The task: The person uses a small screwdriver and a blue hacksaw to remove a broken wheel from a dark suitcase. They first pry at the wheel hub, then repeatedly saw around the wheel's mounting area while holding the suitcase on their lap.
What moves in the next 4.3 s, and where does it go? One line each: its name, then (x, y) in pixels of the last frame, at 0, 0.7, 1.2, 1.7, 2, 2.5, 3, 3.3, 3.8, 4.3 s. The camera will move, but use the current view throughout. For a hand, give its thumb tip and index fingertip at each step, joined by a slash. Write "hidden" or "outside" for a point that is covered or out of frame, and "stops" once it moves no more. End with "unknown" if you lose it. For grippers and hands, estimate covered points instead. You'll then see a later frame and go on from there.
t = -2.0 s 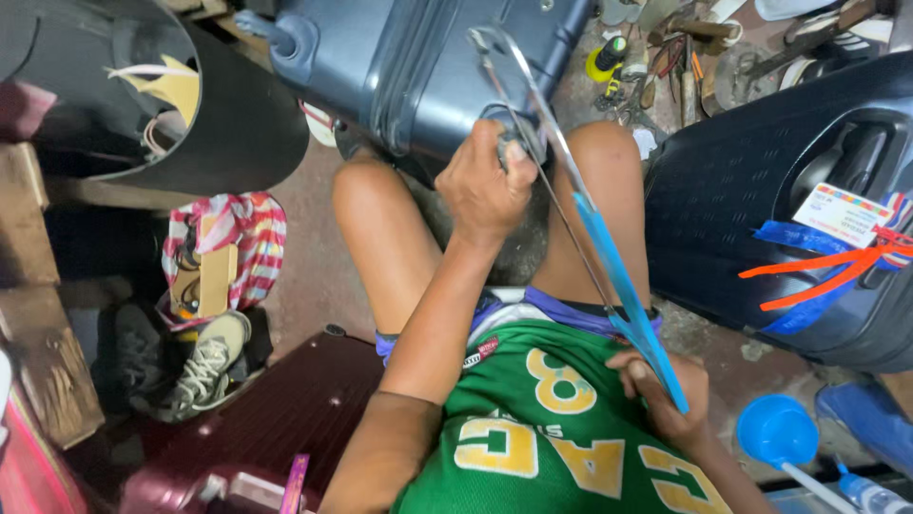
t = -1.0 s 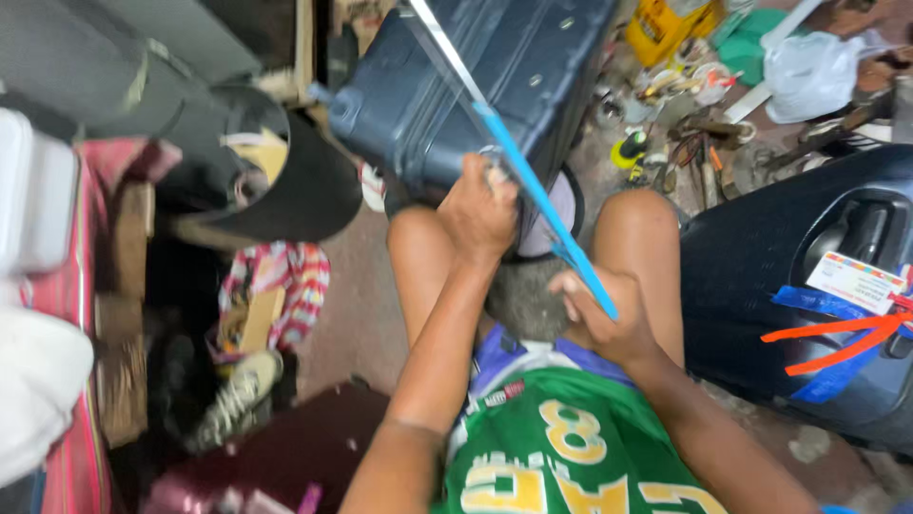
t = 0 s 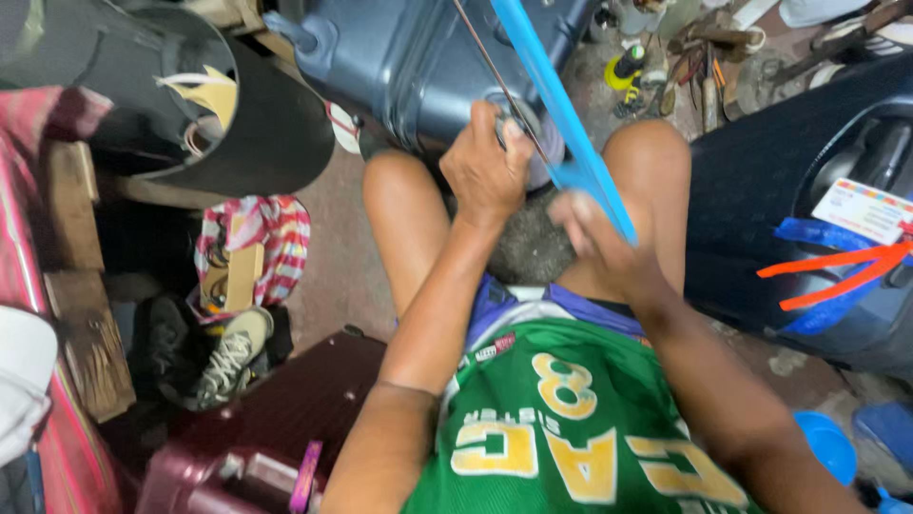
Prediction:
blue hacksaw: (531, 54) (533, 106) (528, 68) (547, 82) (516, 82) (572, 205) (603, 116) (575, 71) (576, 197) (559, 169)
dark gray-blue hard-shell suitcase: (435, 50) (459, 64) (438, 60) (437, 74) (422, 32) outside outside outside outside outside
left hand: (523, 127)/(502, 121) (524, 120)/(502, 114) (512, 113)/(497, 108) (510, 90)/(488, 86) (496, 118)/(477, 108) (499, 83)/(484, 80) (585, 123)/(563, 119) (572, 116)/(542, 118) (507, 89)/(492, 94) (480, 62)/(466, 66)
right hand: (583, 220)/(564, 236) (592, 261)/(575, 269) (581, 228)/(562, 237) (589, 248)/(571, 258) (571, 248)/(559, 257) (597, 258)/(593, 282) (602, 243)/(590, 267) (606, 229)/(596, 255) (585, 272)/(580, 293) (599, 300)/(596, 322)

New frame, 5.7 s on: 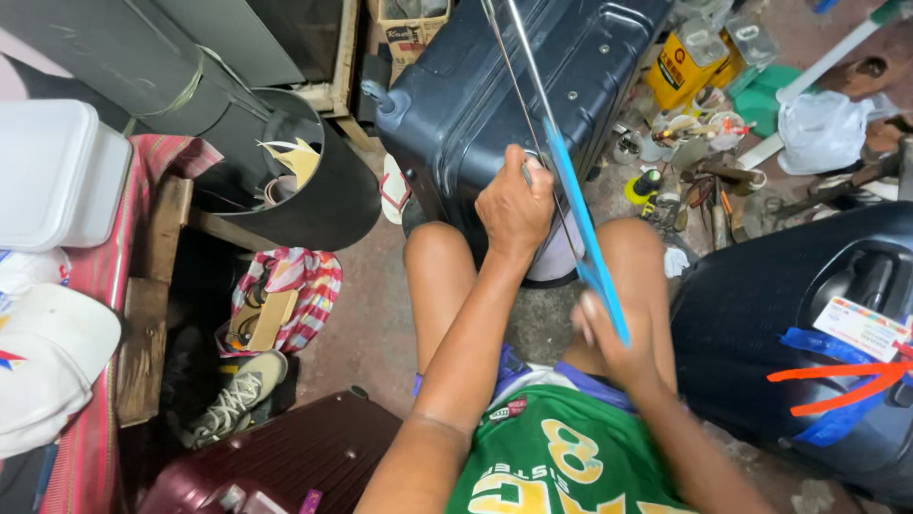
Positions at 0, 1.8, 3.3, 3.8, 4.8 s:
blue hacksaw: (562, 161) (561, 109) (568, 152) (582, 151) (567, 104)
dark gray-blue hard-shell suitcase: (506, 93) (488, 105) (476, 123) (520, 64) (502, 98)
left hand: (536, 157)/(526, 158) (545, 163)/(531, 164) (542, 163)/(531, 165) (560, 160)/(546, 159) (562, 163)/(543, 163)
right hand: (589, 302)/(582, 323) (580, 269)/(572, 289) (582, 298)/(577, 303) (596, 290)/(584, 305) (588, 269)/(579, 285)

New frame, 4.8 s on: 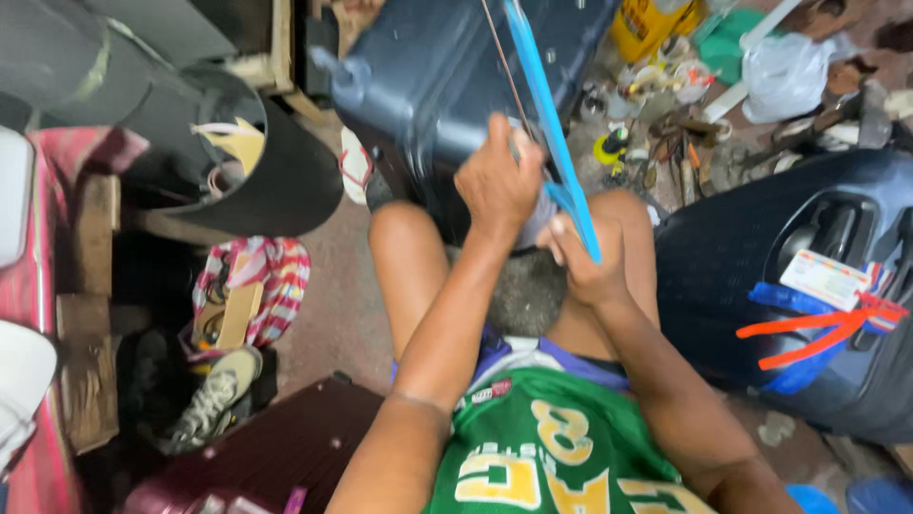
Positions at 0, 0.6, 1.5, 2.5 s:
blue hacksaw: (535, 74) (556, 167) (532, 95) (561, 93)
dark gray-blue hard-shell suitcase: (464, 71) (466, 79) (446, 99) (455, 104)
right hand: (567, 248)/(559, 265) (586, 313)/(578, 324) (570, 255)/(561, 273) (573, 247)/(563, 268)

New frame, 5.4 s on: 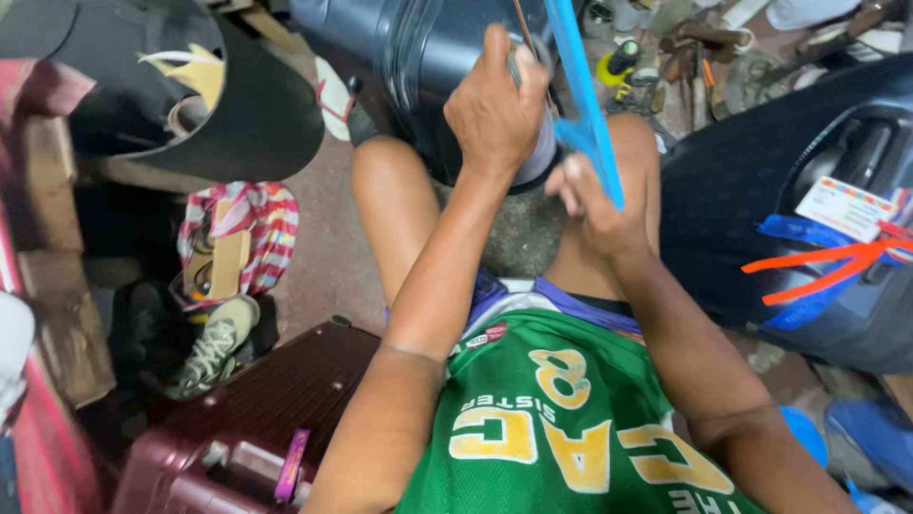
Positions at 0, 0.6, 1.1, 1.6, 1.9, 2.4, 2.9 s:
blue hacksaw: (566, 36) (581, 58) (575, 76) (561, 63) (574, 80) (586, 93) (575, 52)
dark gray-blue hard-shell suitcase: (435, 43) (442, 47) (445, 54) (432, 44) (429, 36) (436, 69) (453, 46)
right hand: (575, 197)/(564, 218) (580, 235)/(567, 245) (598, 249)/(586, 262) (584, 224)/(574, 242) (584, 252)/(581, 237) (586, 225)/(582, 232) (584, 207)/(575, 220)

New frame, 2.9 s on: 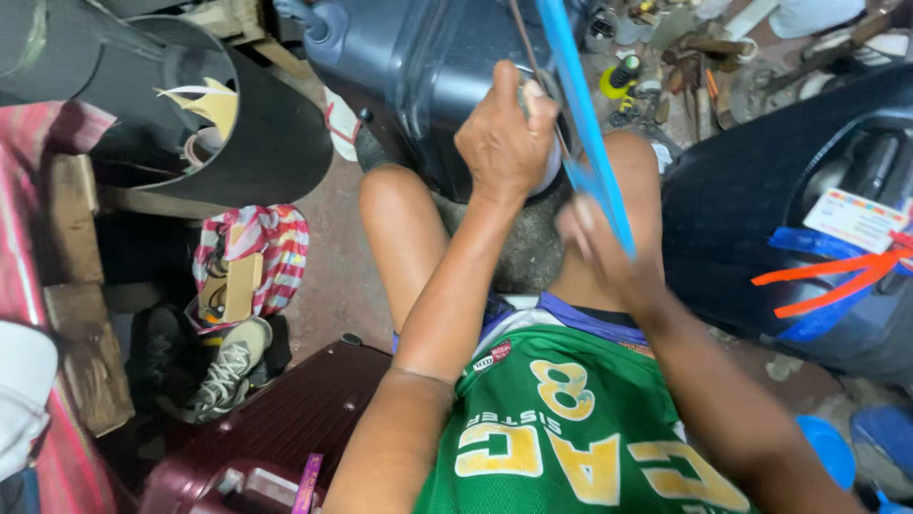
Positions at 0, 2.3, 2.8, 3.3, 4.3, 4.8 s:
blue hacksaw: (565, 60) (624, 189) (614, 176) (616, 181) (606, 135) (591, 123)
dark gray-blue hard-shell suitcase: (442, 57) (431, 77) (418, 73) (433, 67) stops
left hand: (539, 83)/(519, 79) (538, 73)/(521, 71) (530, 66)/(510, 62) (534, 69)/(514, 64) (544, 64)/(522, 60) (541, 65)/(521, 58)
right hand: (578, 214)/(570, 226) (634, 338)/(617, 345) (629, 336)/(614, 339) (623, 332)/(608, 332) (617, 297)/(608, 299) (603, 282)/(597, 290)

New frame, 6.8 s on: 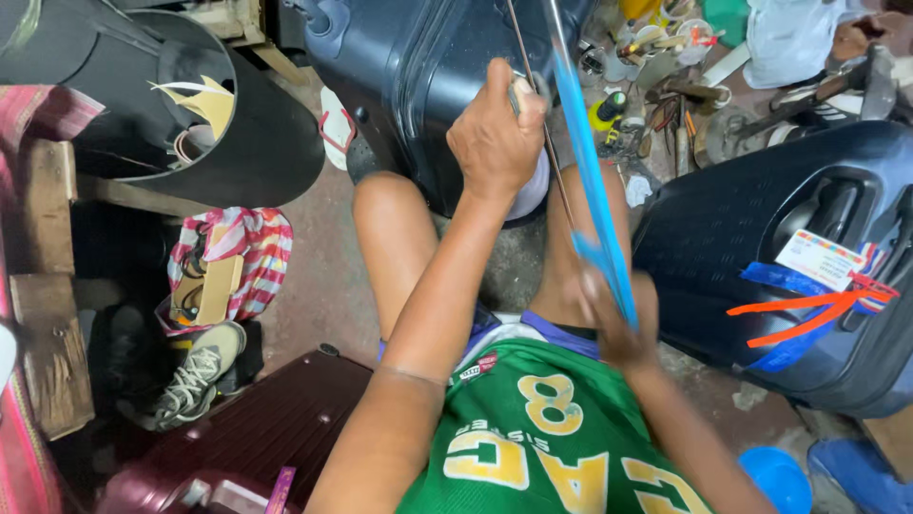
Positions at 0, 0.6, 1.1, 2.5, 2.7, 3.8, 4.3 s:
blue hacksaw: (578, 126) (612, 194) (598, 170) (582, 53) (618, 198) (589, 143) (746, 31)
dark gray-blue hard-shell suitcase: (442, 64) outside outside (470, 23) (453, 19) (457, 30) (447, 36)
left hand: (535, 81)/(513, 80) (546, 79)/(527, 81) (540, 85)/(522, 90) (552, 86)/(534, 89) (545, 86)/(527, 89) (544, 93)/(523, 93) (515, 108)/(500, 114)
right hand: (585, 299)/(579, 281) (626, 337)/(610, 351) (610, 315)/(595, 330) (604, 244)/(596, 244) (617, 317)/(597, 331) (597, 276)/(581, 287) (648, 224)/(623, 224)

